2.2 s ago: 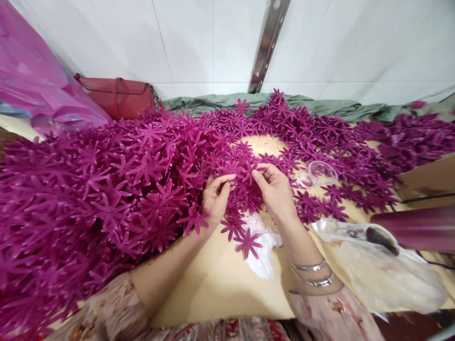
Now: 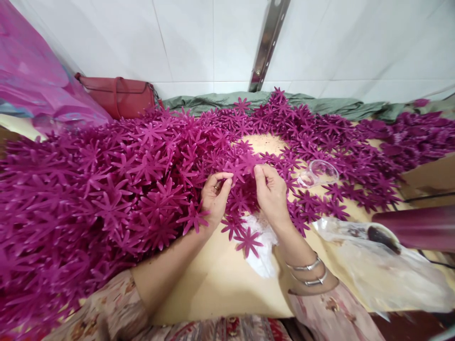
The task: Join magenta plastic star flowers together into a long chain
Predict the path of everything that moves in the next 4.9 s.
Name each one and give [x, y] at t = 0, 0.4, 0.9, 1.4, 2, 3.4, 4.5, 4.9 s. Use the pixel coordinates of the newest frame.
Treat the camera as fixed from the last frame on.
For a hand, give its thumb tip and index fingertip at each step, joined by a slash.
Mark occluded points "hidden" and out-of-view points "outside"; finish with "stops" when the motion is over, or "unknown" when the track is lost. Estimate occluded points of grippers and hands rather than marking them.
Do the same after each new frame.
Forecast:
magenta plastic star flower chain: [242, 171] [241, 172] [234, 172] [229, 174] [234, 174] stops
left hand: [232, 178]/[231, 176] [232, 179]/[232, 177] [230, 177]/[222, 167] [233, 178]/[224, 168] [233, 178]/[229, 173] [234, 176]/[234, 180] [234, 177]/[233, 179] [232, 175]/[231, 178]
right hand: [258, 167]/[253, 179] [259, 165]/[261, 157] [272, 164]/[277, 154] [233, 181]/[231, 170] [236, 179]/[235, 177] stops

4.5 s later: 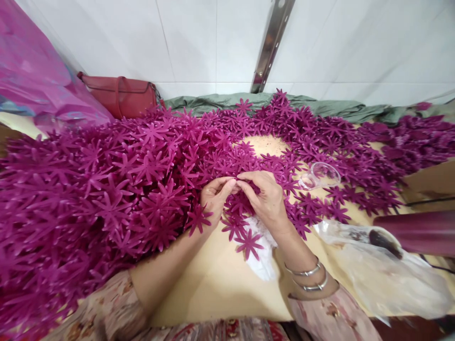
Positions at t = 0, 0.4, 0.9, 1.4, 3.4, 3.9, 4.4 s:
left hand: [236, 179]/[235, 180] [233, 177]/[232, 180] [231, 177]/[229, 180] [220, 175]/[216, 179] unknown
right hand: [239, 181]/[236, 179] [241, 181]/[236, 178] [264, 168]/[266, 173] [281, 160]/[270, 163] [256, 171]/[263, 164] [255, 170]/[258, 175] [258, 168]/[261, 177]

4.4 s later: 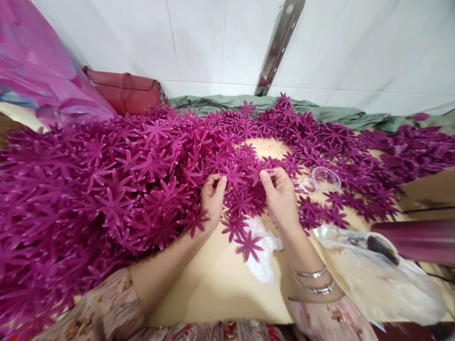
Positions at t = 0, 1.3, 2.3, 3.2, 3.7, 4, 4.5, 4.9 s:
right hand: [261, 170]/[264, 179] [246, 178]/[250, 176] [269, 169]/[270, 168] [255, 173]/[259, 171] unknown

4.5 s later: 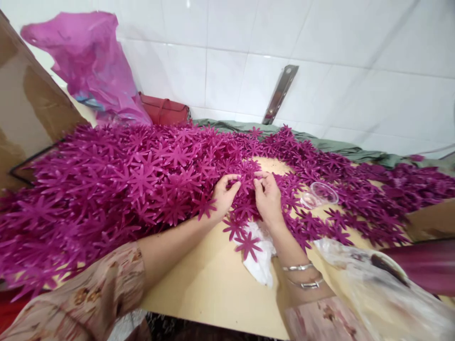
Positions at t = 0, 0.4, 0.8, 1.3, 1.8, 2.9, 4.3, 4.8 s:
right hand: [256, 178]/[255, 175] [254, 180]/[252, 177] [261, 180]/[262, 174] [249, 180]/[250, 179] [252, 179]/[252, 183] [251, 175]/[258, 192] [253, 177]/[251, 177] [267, 175]/[265, 172]

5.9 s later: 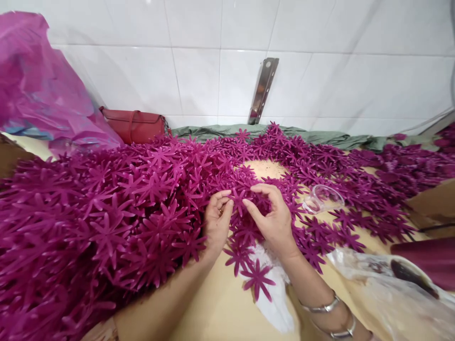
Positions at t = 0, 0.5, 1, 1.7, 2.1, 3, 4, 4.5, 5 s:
magenta plastic star flower chain: [239, 196] [242, 203] [240, 200] [242, 203] [242, 201] [237, 200] [237, 203] [241, 200] [246, 205]
left hand: [236, 200]/[230, 193] [244, 208]/[237, 195] [242, 204]/[240, 202] [243, 199]/[241, 205] [240, 198]/[239, 205] [239, 201]/[235, 199] [243, 205]/[232, 201] [242, 204]/[236, 200] [244, 204]/[239, 202]
right hand: [245, 200]/[250, 191] [244, 202]/[245, 201] [242, 200]/[242, 198] [246, 199]/[242, 200] [252, 199]/[253, 188] [237, 204]/[232, 200] [242, 201]/[238, 204] [249, 198]/[247, 194] unknown

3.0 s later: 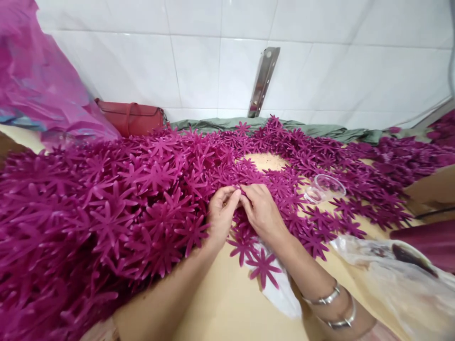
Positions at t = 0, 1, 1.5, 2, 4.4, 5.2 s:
magenta plastic star flower chain: [240, 190] [240, 192] [244, 190] [249, 195] [244, 193] [246, 192]
right hand: [239, 195]/[234, 191] [245, 190]/[241, 193] [252, 187]/[249, 184] unknown

